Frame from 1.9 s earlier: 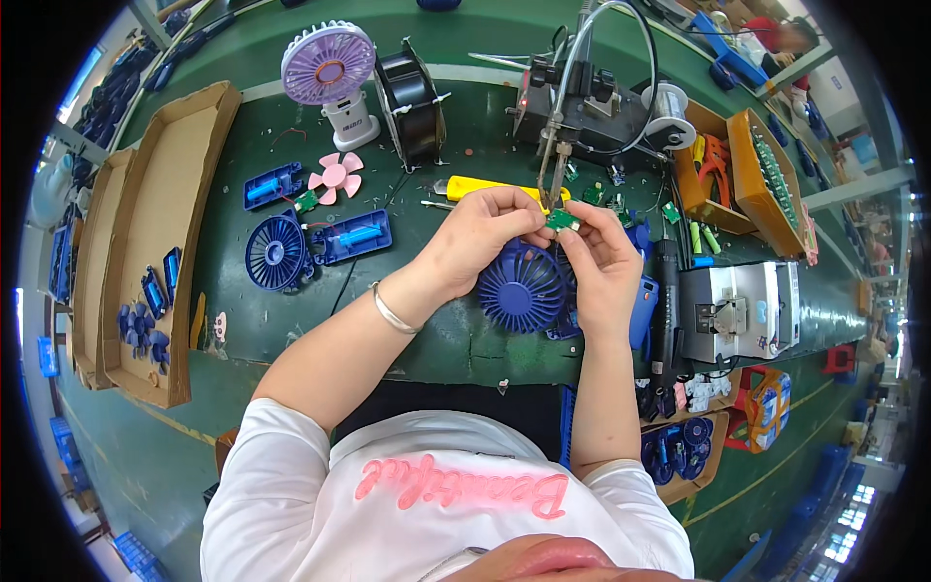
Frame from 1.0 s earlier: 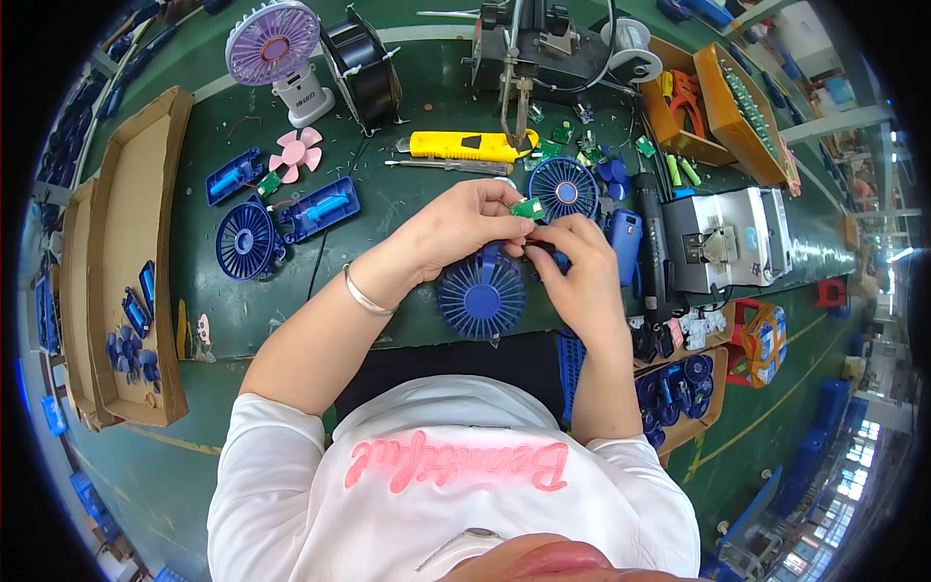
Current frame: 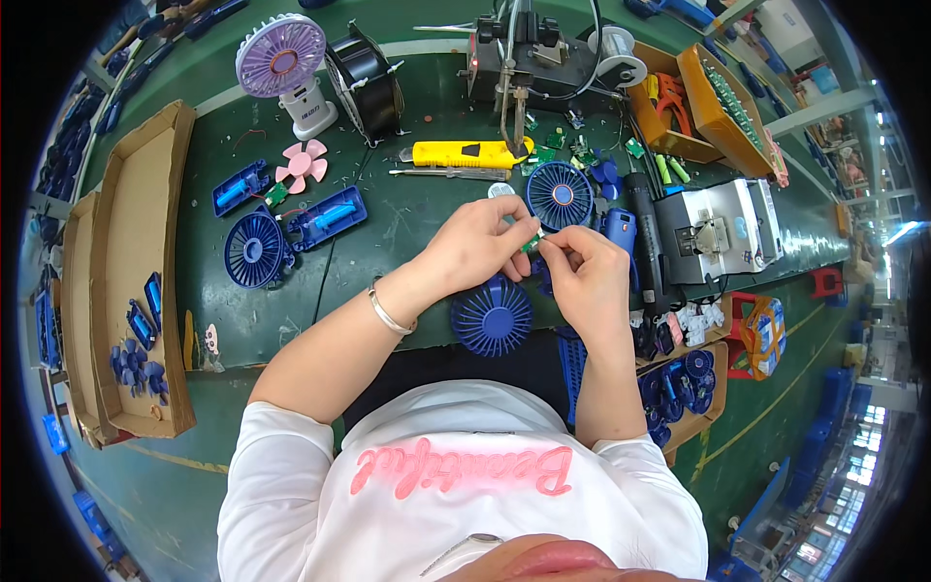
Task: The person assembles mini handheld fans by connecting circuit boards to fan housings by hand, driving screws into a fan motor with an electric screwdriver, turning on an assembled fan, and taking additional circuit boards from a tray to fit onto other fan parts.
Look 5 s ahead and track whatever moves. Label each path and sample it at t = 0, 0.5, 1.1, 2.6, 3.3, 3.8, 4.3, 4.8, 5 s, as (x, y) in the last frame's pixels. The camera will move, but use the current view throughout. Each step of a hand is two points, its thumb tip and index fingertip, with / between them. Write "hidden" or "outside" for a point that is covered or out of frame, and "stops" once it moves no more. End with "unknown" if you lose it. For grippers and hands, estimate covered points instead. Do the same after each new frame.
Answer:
blue round fan grille housing with hinge: (490, 316) (496, 330) (506, 330) (546, 270) (547, 274) (546, 275) (545, 277) stops
small green circuit board: (532, 242) (531, 251) (544, 257) (642, 266) (642, 267) (641, 269) (635, 265) (631, 273) (633, 275)
blue handle shell with battery: (547, 276) (550, 282) (558, 284) (617, 277) (616, 280) (615, 282) (612, 279) (609, 285) (608, 288)
left hand: (535, 226)/(526, 239) (539, 233)/(531, 248) (553, 238)/(541, 254) (559, 280)/(566, 238) (558, 285)/(569, 239) (556, 284)/(566, 243) (555, 287)/(565, 246) (551, 293)/(563, 251) (548, 292)/(563, 250)
right hand: (548, 245)/(553, 247) (547, 249)/(545, 252) (557, 252)/(557, 249) (640, 274)/(652, 258) unknown

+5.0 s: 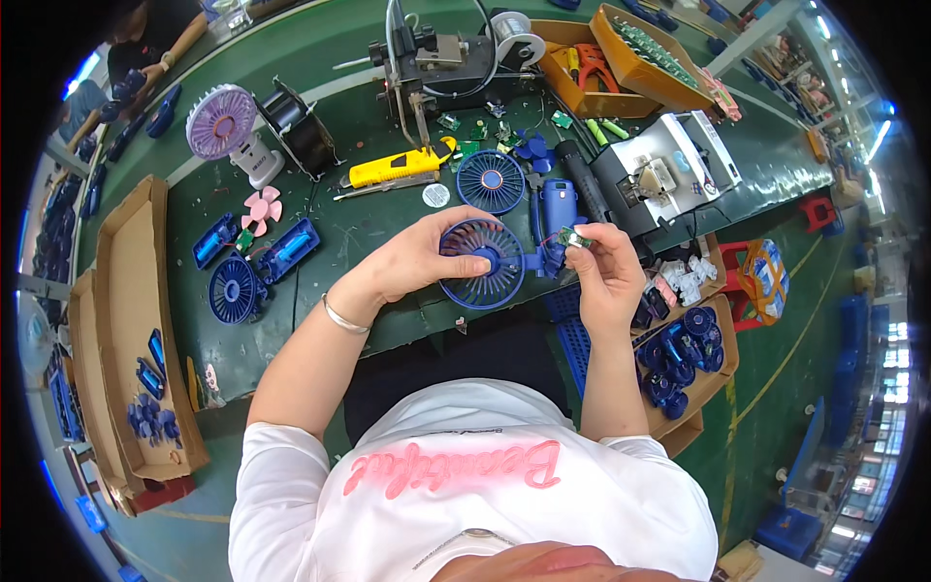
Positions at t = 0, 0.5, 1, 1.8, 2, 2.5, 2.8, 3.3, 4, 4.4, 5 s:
blue round fan grille housing with hinge: (482, 265) (449, 276) (399, 228) (378, 218) (376, 219) (375, 218) (376, 220) (376, 233) (426, 321) (430, 313) (460, 254)
small green circuit board: (572, 237) (545, 240) (471, 178) (450, 163) (450, 162) (451, 160) (452, 163) (468, 147) (319, 199) (241, 240) (241, 240)
blue handle shell with battery: (553, 256) (518, 260) (497, 220) (458, 211) (458, 211) (458, 207) (459, 210) (466, 201) (270, 242) (273, 221) (273, 221)
blue fan propeller: (487, 260) (454, 274) (401, 229) (378, 218) (376, 219) (374, 219) (375, 220) hidden hidden hidden hidden
left hand: (491, 273)/(502, 232) (463, 272)/(472, 251) (405, 221)/(409, 203) (382, 202)/(380, 185) (379, 204)/(377, 185) (377, 202)/(375, 186) (378, 203)/(376, 187) (378, 221)/(380, 207) (429, 312)/(451, 275) (437, 291)/(442, 270) (454, 301)/(467, 219)
right hand: (572, 247)/(579, 231) (541, 253)/(551, 222) (470, 175)/(476, 184) (456, 151)/(456, 165) (458, 150)/(456, 162) (459, 148)/(457, 158) (462, 150)/(457, 162) (484, 139)/(476, 153) (279, 243)/(255, 216) (425, 300)/(412, 278) (466, 281)/(469, 248)

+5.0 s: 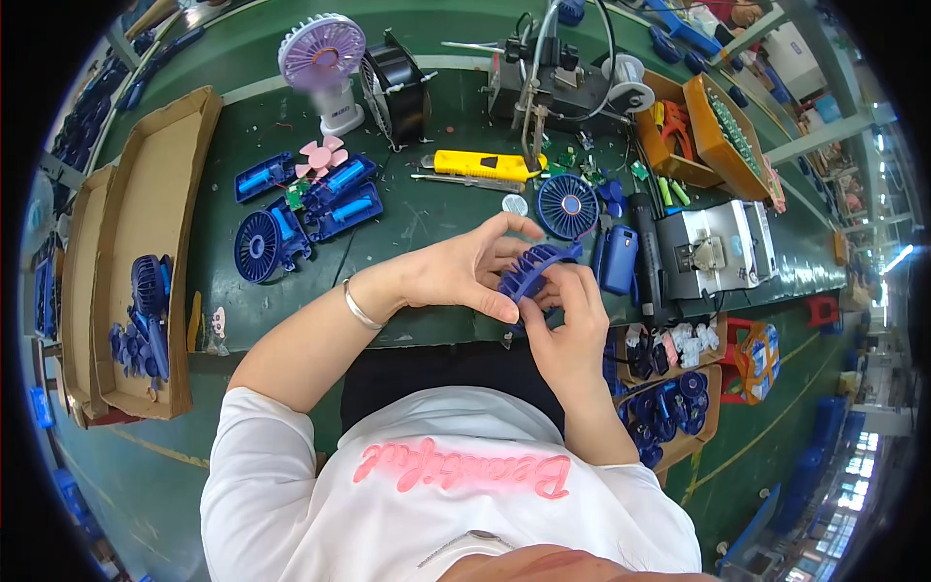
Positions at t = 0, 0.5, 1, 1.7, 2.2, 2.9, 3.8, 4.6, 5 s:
blue round fan grille housing with hinge: (529, 272) (502, 297) (504, 307) (477, 339) (452, 359) (491, 287) (484, 314) (448, 346) (446, 348)
thin clear-handled screwdriver: (471, 182) (471, 182) (471, 182) (471, 182) (456, 199) (581, 314) (570, 308) (535, 328) (512, 343)
blue fan propeller: hidden (497, 292) (498, 304) hidden hidden (497, 283) (487, 310) hidden hidden
left hand: (522, 318)/(540, 239) (477, 330)/(546, 269) (501, 333)/(526, 282) (473, 356)/(513, 353) (443, 371)/(485, 375) (504, 280)/(525, 258) (495, 322)/(516, 301) (458, 359)/(487, 345) (454, 365)/(498, 361)
right hand: (524, 299)/(540, 269) (588, 285)/(585, 274) (540, 278)/(542, 268) (545, 257)/(545, 242) (478, 231)/(491, 199) (575, 330)/(586, 306) (576, 321)/(572, 299) (569, 341)/(552, 323) (534, 344)/(522, 330)

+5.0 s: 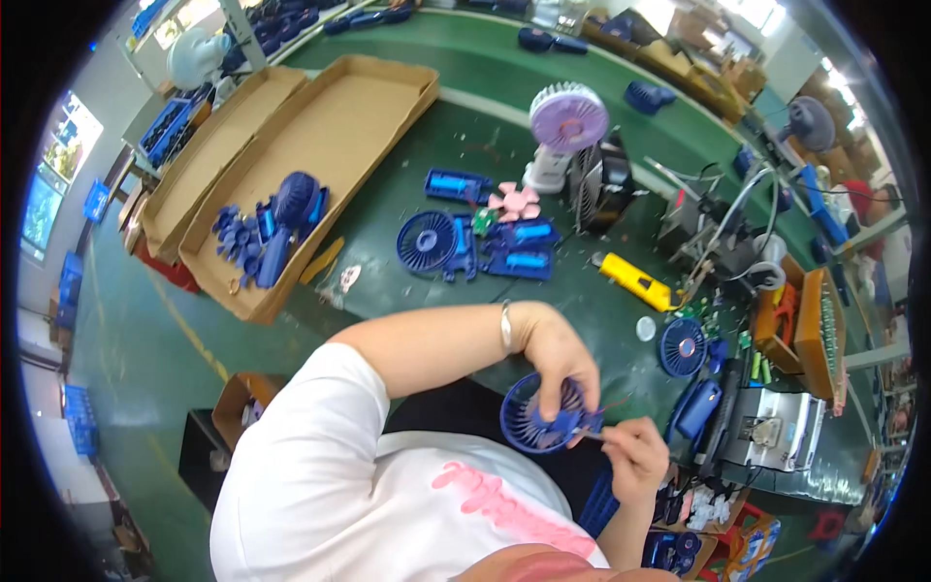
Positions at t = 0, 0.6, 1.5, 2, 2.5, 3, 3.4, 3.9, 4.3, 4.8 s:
blue round fan grille housing with hinge: (543, 413) (549, 415) (553, 414) (542, 412) (563, 399) (576, 342) (577, 331) (588, 321) (641, 324) (649, 348)
thin clear-handled screwdriver: (596, 435) (646, 391) (633, 353) (628, 345) stops
black electric screwdriver: (720, 418) (720, 418) (720, 418) (720, 418) (722, 421) (774, 476) (777, 476) (731, 434) (756, 435) (694, 448)
blue fan propeller: hidden hidden hidden hidden hidden hidden hidden hidden (643, 321) (648, 343)
left hand: (545, 430)/(574, 445) (546, 426)/(578, 438) (554, 425)/(583, 434) (537, 418)/(567, 431) (555, 398)/(578, 408) (571, 323)/(603, 325) (572, 314)/(607, 312) (580, 301)/(617, 296) (612, 310)/(667, 287) (623, 373)/(681, 312)
right hand: (604, 446)/(606, 429) (632, 406)/(655, 372) (628, 403)/(631, 395) (714, 464)/(700, 443) (709, 478)/(703, 449) (757, 579)/(779, 523) (770, 491)/(754, 443) (731, 454)/(667, 395) (773, 489)/(751, 395) (734, 573)/(765, 481)

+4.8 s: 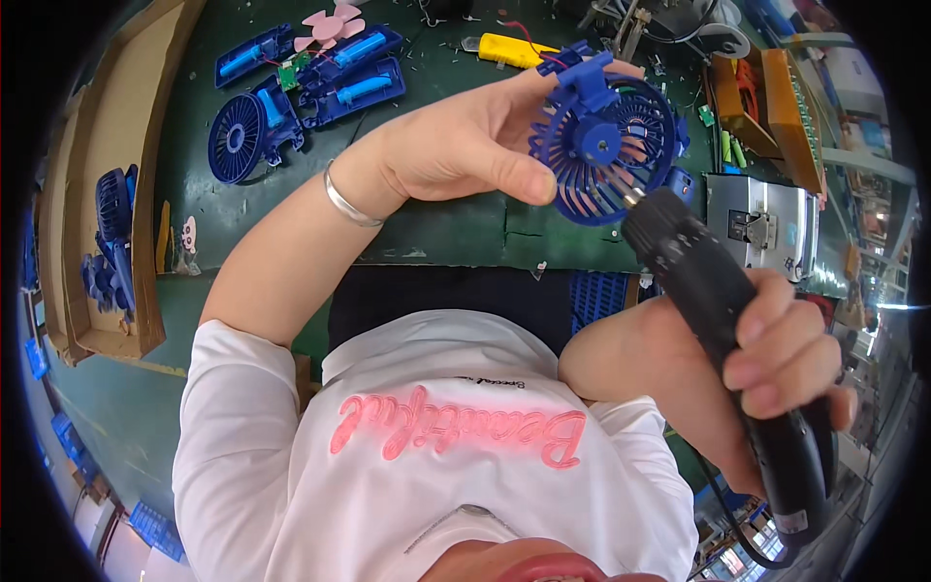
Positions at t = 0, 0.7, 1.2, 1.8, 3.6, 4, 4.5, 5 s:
blue round fan grille housing with hinge: (602, 148) (599, 158) (591, 196) (588, 188) (567, 183) (570, 177) (575, 194) (589, 199)
black electric screwdriver: (723, 335) (714, 333) (732, 359) (742, 340) (704, 202) stops
blue fan propeller: (598, 140) (588, 153) (586, 189) (581, 181) hidden (633, 212) (656, 202) (600, 200)
left hand: (568, 206)/(637, 84) (566, 250)/(633, 107) (549, 269)/(632, 135) (548, 268)/(629, 134) (555, 270)/(617, 148) (553, 244)/(609, 136) (548, 246)/(620, 161) (561, 121)/(603, 184)
right hand: (777, 510)/(835, 422) (765, 493)/(801, 380) (757, 517)/(819, 415) (775, 486)/(814, 371) (552, 204)/(582, 168) (616, 210)/(618, 189) (641, 207)/(647, 180) (619, 225)/(672, 196)

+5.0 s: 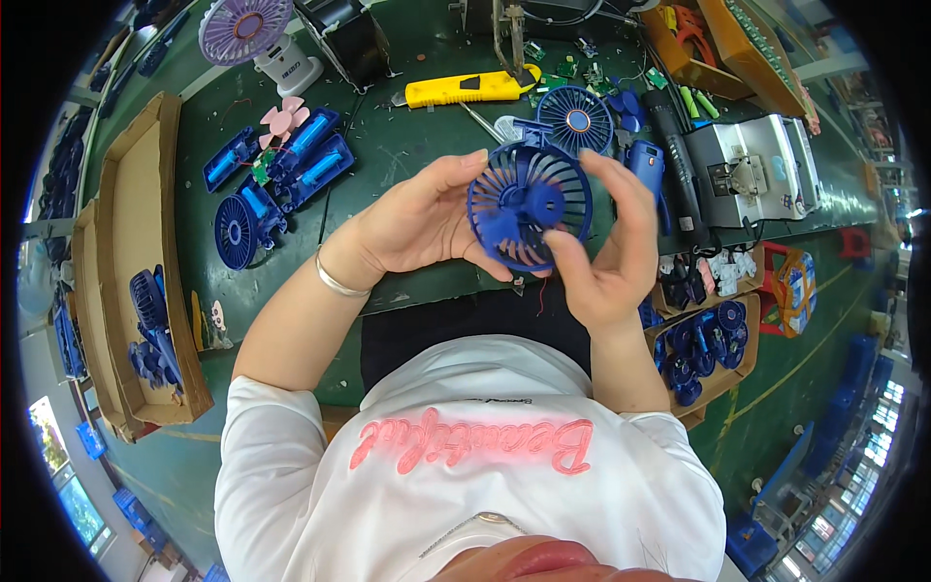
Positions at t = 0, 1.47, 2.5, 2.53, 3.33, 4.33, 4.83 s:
blue round fan grille housing with hinge: (529, 207) (330, 456) hidden hidden hidden hidden hidden
small silver fan motor: hidden (569, 187) (818, 269) (815, 261) (779, 122) hidden hidden
left hand: (478, 144)/(547, 187) (326, 456)/(326, 449) (430, 334)/(448, 326) (427, 322)/(447, 316) (399, 240)/(412, 234) (392, 243)/(405, 238) (389, 243)/(400, 238)
right hand: (570, 222)/(607, 175) (550, 191)/(564, 170) (805, 263)/(818, 257) (805, 253)/(817, 250) (777, 134)/(775, 114) (773, 123)/(778, 123) (780, 129)/(785, 133)

